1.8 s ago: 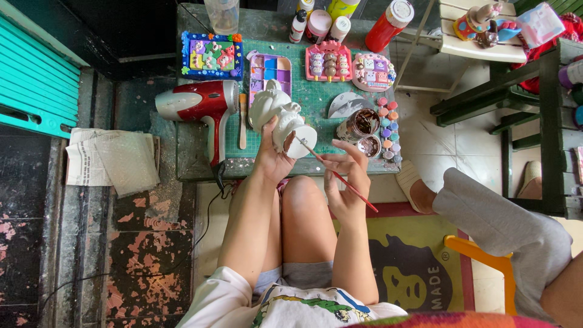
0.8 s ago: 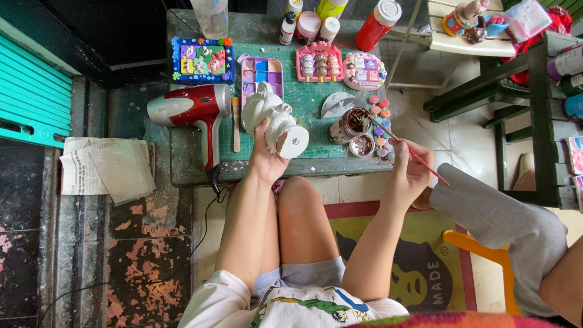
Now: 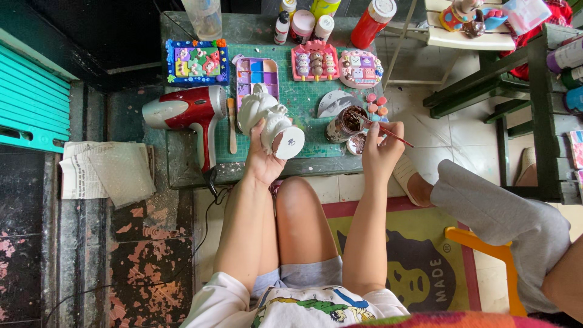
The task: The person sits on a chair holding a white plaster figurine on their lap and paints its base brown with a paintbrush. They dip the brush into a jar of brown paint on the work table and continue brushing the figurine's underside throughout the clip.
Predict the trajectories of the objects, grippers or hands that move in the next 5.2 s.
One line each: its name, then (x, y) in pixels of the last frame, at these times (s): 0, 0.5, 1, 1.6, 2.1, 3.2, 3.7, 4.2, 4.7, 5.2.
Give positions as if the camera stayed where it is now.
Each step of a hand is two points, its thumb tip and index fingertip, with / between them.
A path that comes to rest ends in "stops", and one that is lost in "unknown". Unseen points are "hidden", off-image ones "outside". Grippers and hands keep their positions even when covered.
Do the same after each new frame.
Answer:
red paintbrush: (385, 130) (386, 132) (386, 135) (381, 129) (387, 126) (328, 176) (328, 176) (332, 169) (326, 172) (330, 168)
right hand: (376, 123)/(378, 130) (378, 125)/(380, 131) (376, 127)/(378, 132) (368, 125)/(372, 126) (376, 123)/(380, 125) (318, 171)/(321, 170) (318, 170)/(325, 172) (325, 163)/(331, 164) (314, 167)/(321, 167) (324, 160)/(328, 161)

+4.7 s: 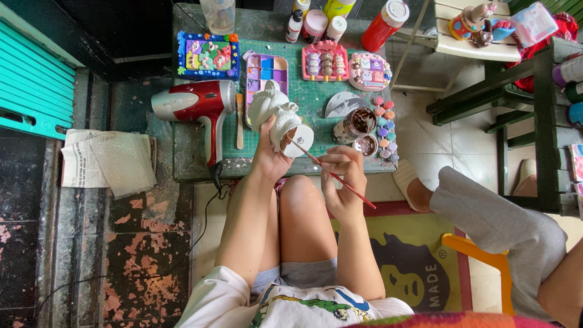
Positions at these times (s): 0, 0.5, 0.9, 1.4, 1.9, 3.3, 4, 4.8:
right hand: (321, 168)/(328, 169) (331, 161)/(336, 163) (332, 166)/(336, 164) (327, 166)/(335, 167) (329, 168)/(335, 165) (318, 176)/(324, 174) stops

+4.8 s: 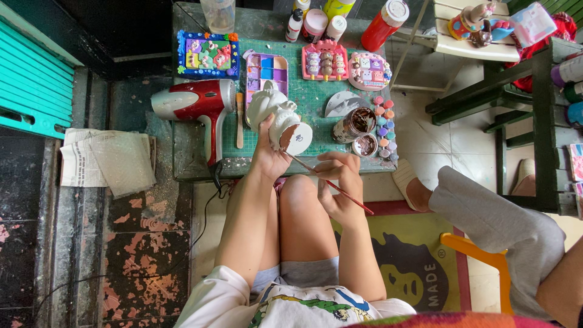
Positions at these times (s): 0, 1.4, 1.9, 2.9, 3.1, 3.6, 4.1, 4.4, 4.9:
red paintbrush: (329, 182) (330, 178) (331, 183) (382, 126) (379, 125) (412, 149) (335, 184) (330, 180) (326, 182)
right hand: (316, 178)/(322, 176) (320, 174)/(325, 172) (322, 177)/(326, 177) (371, 126)/(374, 124) (370, 126)/(371, 123) (400, 144)/(403, 139) (331, 181)/(330, 180) (326, 177)/(325, 175) (321, 179)/(320, 177)

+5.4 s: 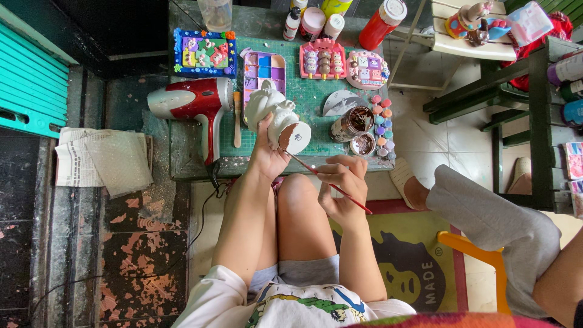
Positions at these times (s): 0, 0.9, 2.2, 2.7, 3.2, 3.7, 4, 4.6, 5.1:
red paintbrush: (328, 182) (330, 181) (332, 172) (328, 178) (330, 179) (407, 161) (392, 134) (376, 126) (411, 147)
right hand: (323, 178)/(321, 176) (323, 176)/(321, 174) (327, 170)/(329, 168) (320, 176)/(321, 173) (322, 176)/(322, 173) (393, 152)/(397, 153) (387, 136)/(391, 133) (370, 128)/(374, 125) (398, 140)/(404, 142)

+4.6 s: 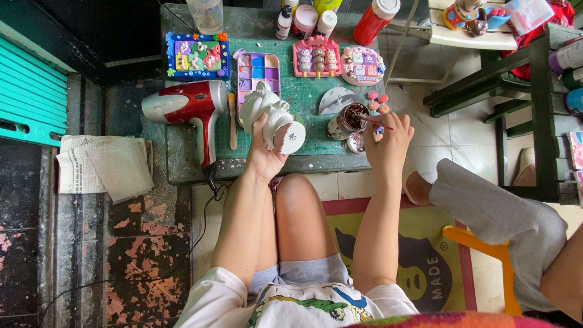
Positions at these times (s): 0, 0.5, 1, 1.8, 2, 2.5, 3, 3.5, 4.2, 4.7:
red paintbrush: (374, 122) (410, 142) (334, 173) (329, 172) (330, 170) (330, 174) (335, 172) (329, 166) (325, 171) (324, 177)
right hand: (369, 124)/(372, 122) (397, 136)/(403, 138) (331, 170)/(337, 172) (324, 171)/(331, 171) (325, 170)/(330, 170) (327, 174)/(329, 172) (331, 170)/(335, 168) (328, 164)/(331, 164) (321, 173)/(324, 170) (319, 174)/(320, 173)

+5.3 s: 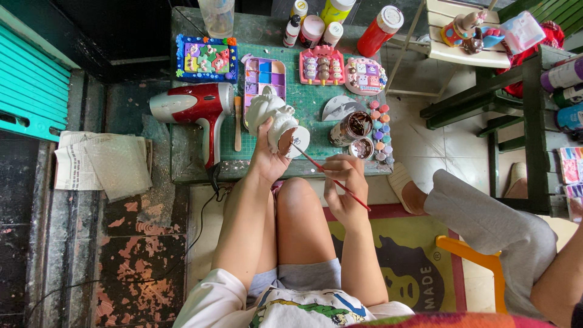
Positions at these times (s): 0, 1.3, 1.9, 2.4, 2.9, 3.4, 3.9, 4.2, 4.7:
red paintbrush: (331, 177) (330, 171) (334, 171) (399, 169) (381, 135) (372, 130) (399, 155) (338, 172) (336, 170)
right hand: (327, 177)/(331, 175) (327, 170)/(333, 170) (331, 168)/(335, 167) (384, 160)/(385, 159) (381, 139)/(384, 137) (369, 133)/(370, 129) (396, 152)/(396, 150) (344, 175)/(346, 175) (337, 176)/(338, 176)

